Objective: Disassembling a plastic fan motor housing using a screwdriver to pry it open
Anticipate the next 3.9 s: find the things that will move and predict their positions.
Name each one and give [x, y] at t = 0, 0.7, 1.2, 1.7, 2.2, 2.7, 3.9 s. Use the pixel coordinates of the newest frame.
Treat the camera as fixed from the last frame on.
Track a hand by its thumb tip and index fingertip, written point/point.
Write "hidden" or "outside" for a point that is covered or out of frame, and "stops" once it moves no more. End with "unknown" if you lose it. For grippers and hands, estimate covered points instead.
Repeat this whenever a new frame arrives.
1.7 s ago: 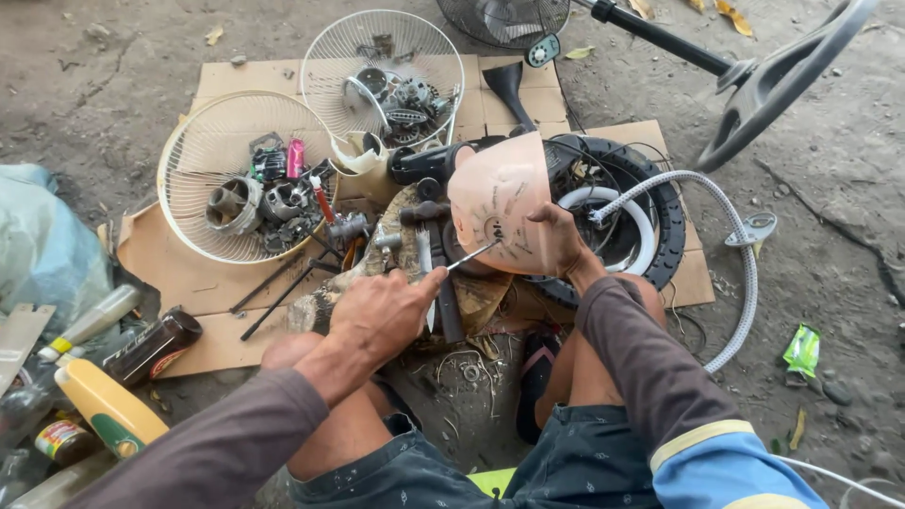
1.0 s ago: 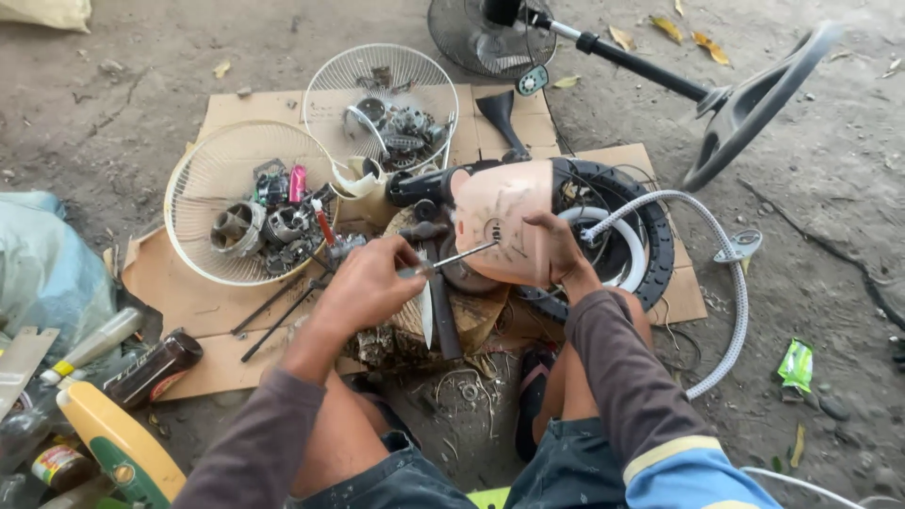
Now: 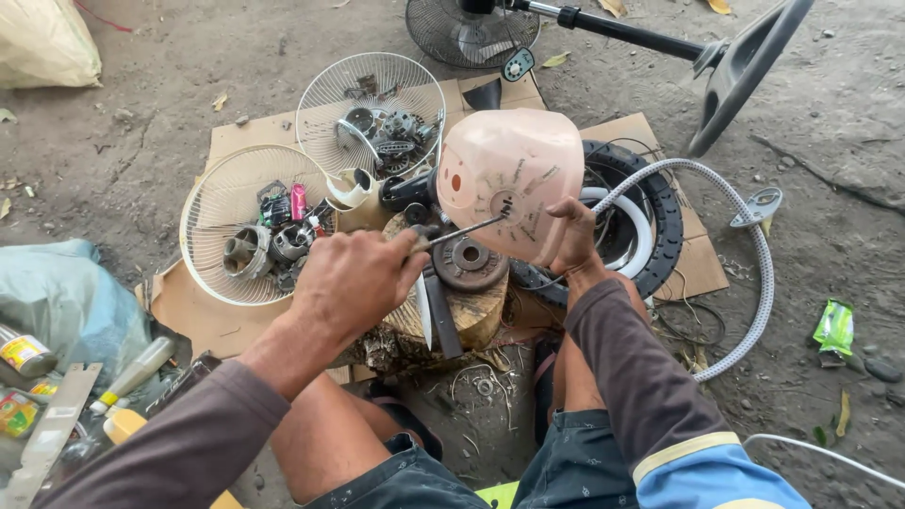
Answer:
pink plastic motor housing: [512, 182] [515, 191] [510, 192] [536, 187] [529, 177] [545, 172] [540, 172]
screwdriver with dark handle: [431, 243] [449, 199] [413, 207] [434, 225] [421, 219] stops
left hand: [420, 256]/[405, 245] [431, 197]/[427, 177] [412, 188]/[372, 172] [415, 242]/[416, 215] [397, 209]/[383, 215] [411, 228]/[404, 209] [409, 215]/[393, 221]
right hand: [555, 209]/[531, 182] [555, 206]/[531, 177] [559, 220]/[536, 193] [573, 206]/[555, 176] [570, 213]/[553, 178] [585, 207]/[567, 170] [573, 206]/[554, 171]

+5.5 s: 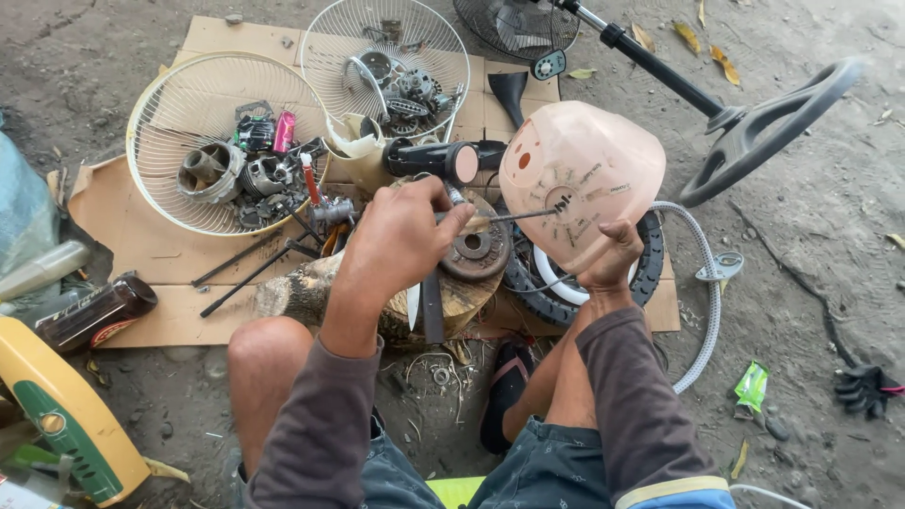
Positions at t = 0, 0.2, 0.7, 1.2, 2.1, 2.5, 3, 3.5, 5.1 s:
pink plastic motor housing: [580, 182] [588, 184] [569, 183] [561, 184] [573, 185] [571, 184] [570, 184] [571, 188] hidden
screwdriver with dark handle: [479, 222] [485, 220] [465, 212] [475, 200] [499, 203] [501, 206] [500, 198] [496, 204] [502, 199]
left hand: [470, 211]/[450, 219] [475, 229]/[448, 213] [462, 208]/[439, 215] [455, 212]/[452, 187] [483, 194]/[456, 179] [487, 193]/[450, 196] [480, 194]/[464, 178] [466, 211]/[462, 179] [463, 199]/[465, 183]

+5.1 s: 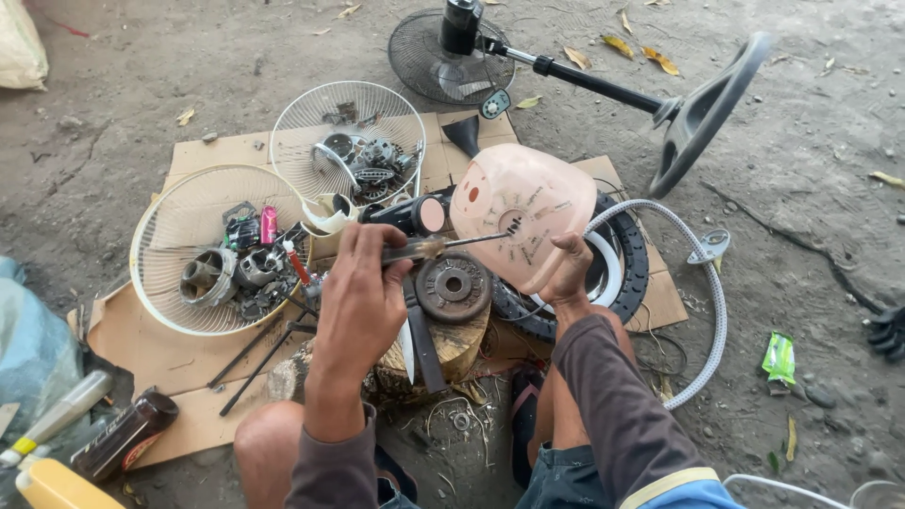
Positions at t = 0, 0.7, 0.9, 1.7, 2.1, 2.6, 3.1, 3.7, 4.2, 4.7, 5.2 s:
screwdriver with dark handle: [437, 246] [438, 244] [429, 241] [419, 244] [412, 243] [411, 245] [419, 248] [412, 249] stops
left hand: [402, 255]/[401, 241] [405, 256]/[401, 234] [396, 245]/[398, 237] [397, 231]/[388, 231] [397, 236]/[375, 240] [392, 245]/[377, 239] [395, 262]/[383, 233] [395, 243]/[374, 238] [387, 241]/[369, 251] [383, 241]/[374, 244] [373, 251]/[369, 239]

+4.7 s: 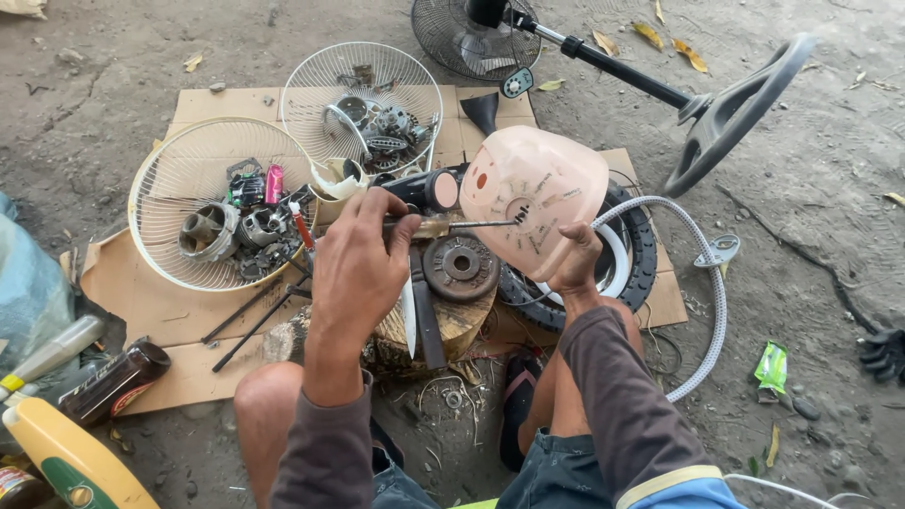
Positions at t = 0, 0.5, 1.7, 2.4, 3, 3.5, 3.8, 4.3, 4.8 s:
screwdriver with dark handle: [443, 226] [441, 222] [459, 223] [446, 232] [447, 227] [448, 222] [454, 223] [483, 210] [459, 202]
left hand: [418, 213]/[405, 216] [405, 223]/[400, 210] [419, 215]/[411, 214] [416, 208]/[390, 225] [417, 203]/[398, 222] [419, 201]/[401, 215] [420, 239]/[408, 202] [490, 215]/[483, 180] [467, 204]/[458, 179]
right hand: [570, 229]/[553, 198] [573, 226]/[556, 197] [566, 229]/[548, 203] [575, 233]/[555, 208] [569, 267]/[551, 241] [584, 236]/[563, 211] [579, 229]/[558, 202] [570, 226]/[552, 197] [572, 225]/[552, 197]

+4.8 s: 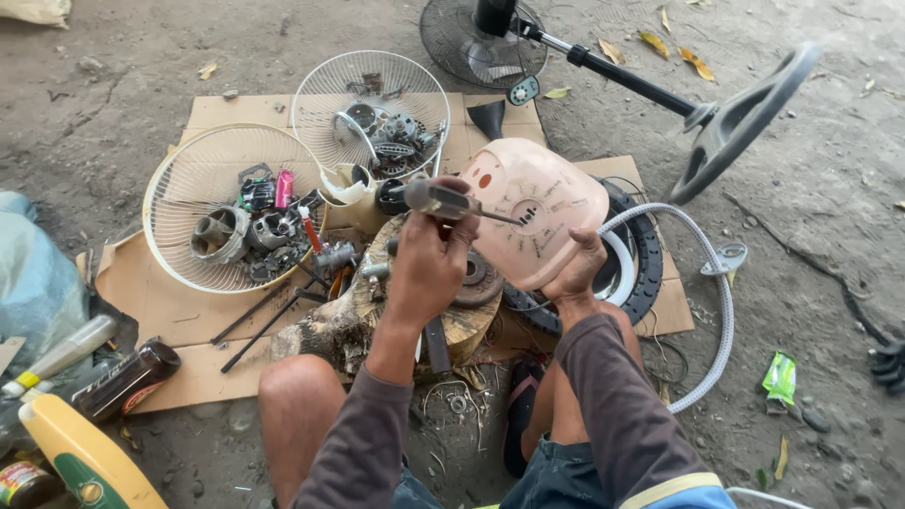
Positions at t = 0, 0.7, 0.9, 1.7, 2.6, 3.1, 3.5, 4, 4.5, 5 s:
screwdriver with dark handle: [467, 208] [455, 213] [441, 217] [454, 213] [439, 216] [445, 225] [450, 224] [443, 221] [429, 223] [483, 258]
left hand: [475, 211]/[467, 187] [482, 219]/[467, 206] [456, 211]/[438, 193] [470, 220]/[460, 205] [458, 212]/[443, 200] [470, 221]/[441, 214] [473, 231]/[463, 213] [475, 221]/[450, 212] [452, 208]/[439, 211] [496, 242]/[508, 219]
right hand: [576, 232]/[556, 205] [574, 231]/[556, 204] [576, 231]/[561, 206] [577, 231]/[560, 200] [577, 231]/[561, 199] [580, 232]/[566, 199] [581, 232]/[566, 200] [575, 234]/[559, 202] [569, 235]/[558, 206] [562, 247]/[552, 212]

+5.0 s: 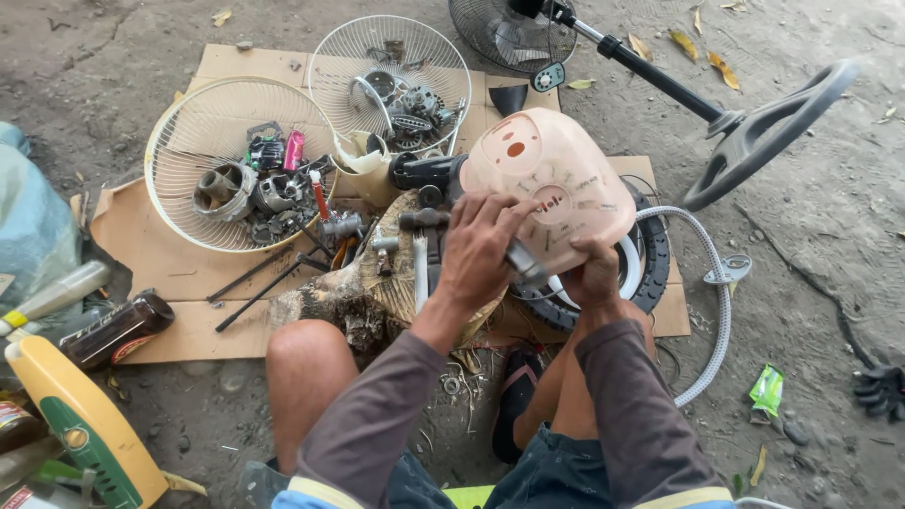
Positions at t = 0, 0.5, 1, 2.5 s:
pink plastic motor housing: [549, 188] [535, 204] [551, 200] [473, 156]
screwdriver with dark handle: [501, 245] [488, 247] [374, 172] [377, 199]
left hand: [515, 229]/[532, 206] [503, 241]/[515, 225] [402, 164]/[392, 154] [401, 203]/[397, 190]
right hand: [579, 241]/[572, 203] [563, 251]/[554, 220] [568, 233]/[576, 205] [609, 224]/[590, 235]

